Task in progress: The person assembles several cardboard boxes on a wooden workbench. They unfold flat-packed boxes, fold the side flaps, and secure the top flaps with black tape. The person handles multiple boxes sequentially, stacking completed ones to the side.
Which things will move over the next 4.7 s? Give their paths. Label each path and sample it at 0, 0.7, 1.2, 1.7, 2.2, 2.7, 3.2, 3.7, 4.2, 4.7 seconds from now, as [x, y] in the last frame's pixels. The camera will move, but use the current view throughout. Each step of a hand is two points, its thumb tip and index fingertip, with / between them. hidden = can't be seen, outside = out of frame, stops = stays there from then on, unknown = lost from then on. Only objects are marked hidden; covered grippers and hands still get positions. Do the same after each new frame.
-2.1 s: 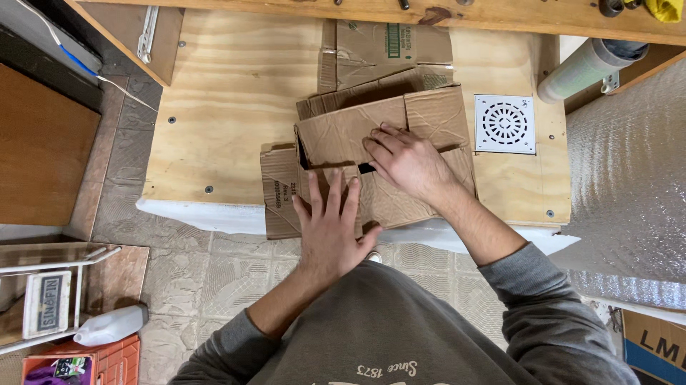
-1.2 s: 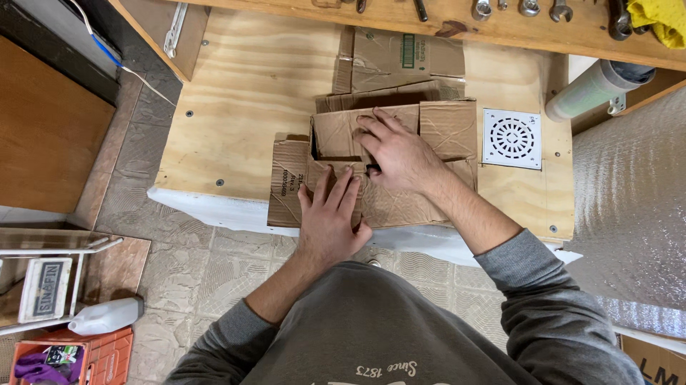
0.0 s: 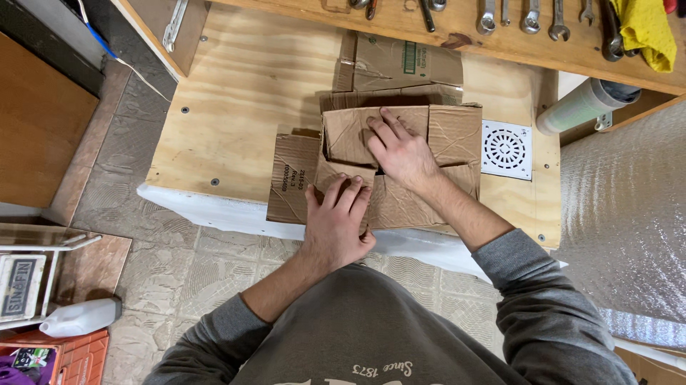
creased brown cardboard box with black print: [394, 166] [385, 156] [381, 159] [420, 140] [415, 128] [373, 137] [376, 143] [387, 155] [394, 144] [392, 139]
left hand: [364, 233]/[370, 190] [377, 201]/[338, 166] [339, 161]/[296, 125] [289, 171]/[293, 149] [308, 196]/[293, 138] [322, 197]/[294, 158] [342, 218]/[320, 156] [325, 213]/[313, 159] [321, 184]/[321, 188] [311, 171]/[263, 154]
right hand: [371, 139]/[373, 142] [385, 173]/[392, 133] [441, 170]/[463, 158] [539, 227]/[520, 183] [512, 239]/[522, 169] [463, 216]/[465, 194] [411, 135]/[415, 104] [456, 163]/[462, 110] [480, 85]/[481, 107] [487, 65]/[488, 92]

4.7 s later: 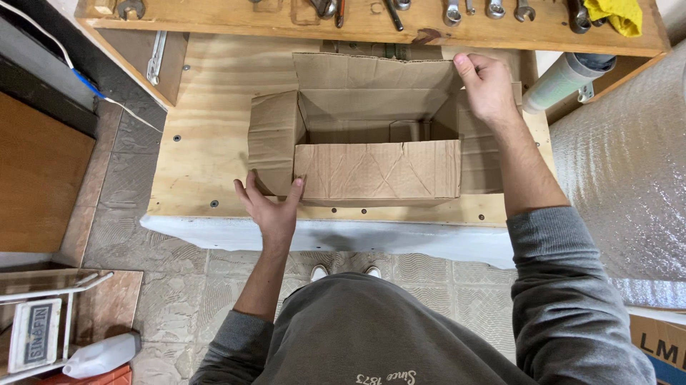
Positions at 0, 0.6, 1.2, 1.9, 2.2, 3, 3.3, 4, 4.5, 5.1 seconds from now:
creased brown cardboard box with black print: [377, 139] [391, 136] [386, 148] [386, 157] [385, 156] [389, 152] [391, 152] [384, 148] [384, 154] [211, 167]
left hand: [303, 181]/[254, 171] [321, 194]/[333, 186] [346, 203]/[343, 186] [438, 154]/[451, 140] [534, 155]/[536, 153] [464, 138]/[459, 146] [448, 145]/[460, 151] [372, 172]/[376, 139] [355, 211]/[318, 157] [233, 231]/[164, 222]
right hand: [457, 55]/[463, 80] [462, 48]/[464, 73] [443, 120]/[441, 120] [396, 220]/[411, 163] [398, 222]/[413, 171] [415, 187]/[412, 167] [417, 183]/[414, 167] [395, 181]/[411, 146] [423, 180]/[460, 151] [267, 156]/[269, 107]

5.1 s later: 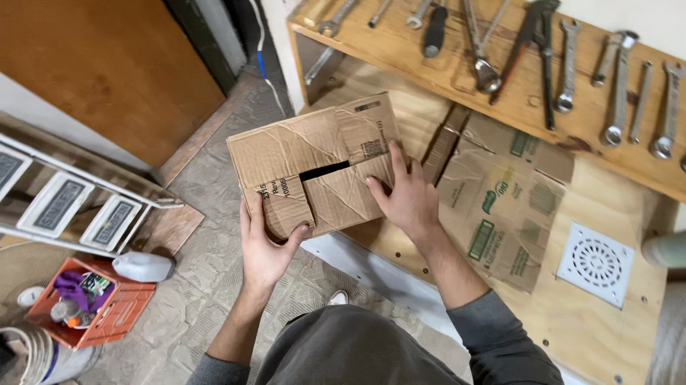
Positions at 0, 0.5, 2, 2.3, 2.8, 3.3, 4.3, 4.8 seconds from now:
creased brown cardboard box with black print: [318, 169] [272, 136] [284, 132] stops
cardboard box with green Cada Dia print: [502, 201] [502, 201] [501, 200] [506, 202] [479, 208] [469, 233] [463, 239] [460, 241]
left hand: [309, 230]/[263, 195] [294, 198]/[262, 175] [435, 249]/[426, 223] [435, 245]/[428, 220] [442, 265]/[456, 234] [386, 246]/[412, 247] [432, 229]/[444, 206] [422, 256]/[437, 213]
right hand: [368, 181]/[391, 143] [301, 122]/[304, 91] [498, 262]/[528, 258] [518, 285]/[522, 285] [403, 285]/[409, 280] [468, 312]/[497, 282] [477, 259]/[501, 241] [468, 270]/[491, 247]

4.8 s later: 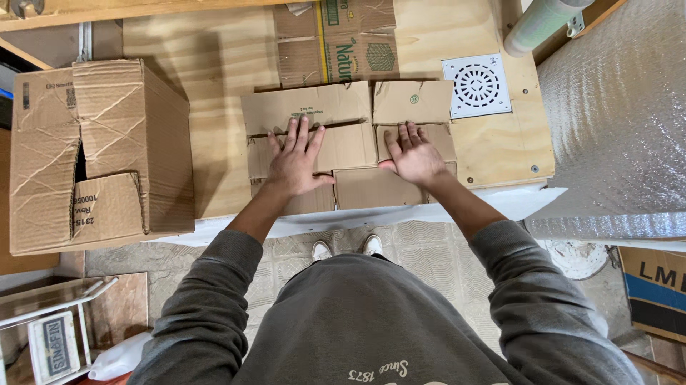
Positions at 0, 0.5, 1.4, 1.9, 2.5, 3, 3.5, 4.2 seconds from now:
cardboard box with green Cada Dia print: [349, 147] [356, 135] [355, 145] [361, 154] [357, 151] [360, 153] [361, 141] [357, 142]
left hand: [335, 179]/[323, 131] [326, 138]/[316, 131] [345, 105]/[331, 104] [366, 110]/[363, 100] [323, 157]/[318, 137] [287, 217]/[293, 174] [316, 182]/[291, 171] [295, 182]/[245, 171]
right hand: [378, 165]/[384, 131] [352, 171]/[368, 135] [325, 201]/[337, 198] [323, 206]/[327, 190] [395, 113]/[398, 89] [413, 97]/[400, 88] [422, 89]/[404, 90] [425, 90]/[405, 89]

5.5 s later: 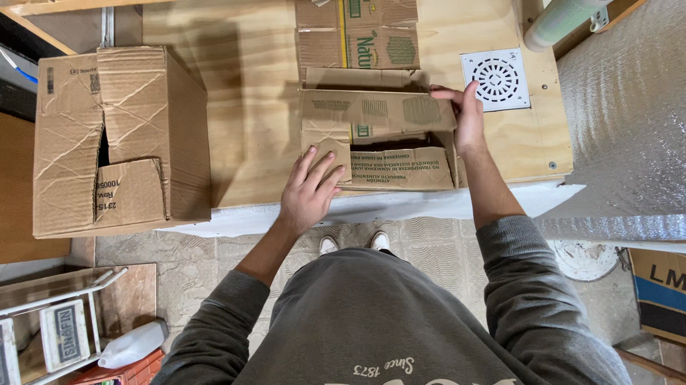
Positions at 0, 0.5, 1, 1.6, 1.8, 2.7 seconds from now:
cardboard box with green Cada Dia print: [378, 134] [381, 134] [377, 135] [390, 145] [381, 146] [380, 146]
left hand: [344, 187]/[347, 167] [345, 186]/[347, 165] [382, 145]/[377, 136] [466, 146]/[484, 141] [456, 146]/[455, 145] [402, 146]/[424, 152]
right hand: [477, 83]/[437, 94] [392, 142]/[407, 110] [369, 193]/[377, 150] [366, 193]/[379, 148] [368, 200]/[379, 147] [371, 214]/[390, 159]

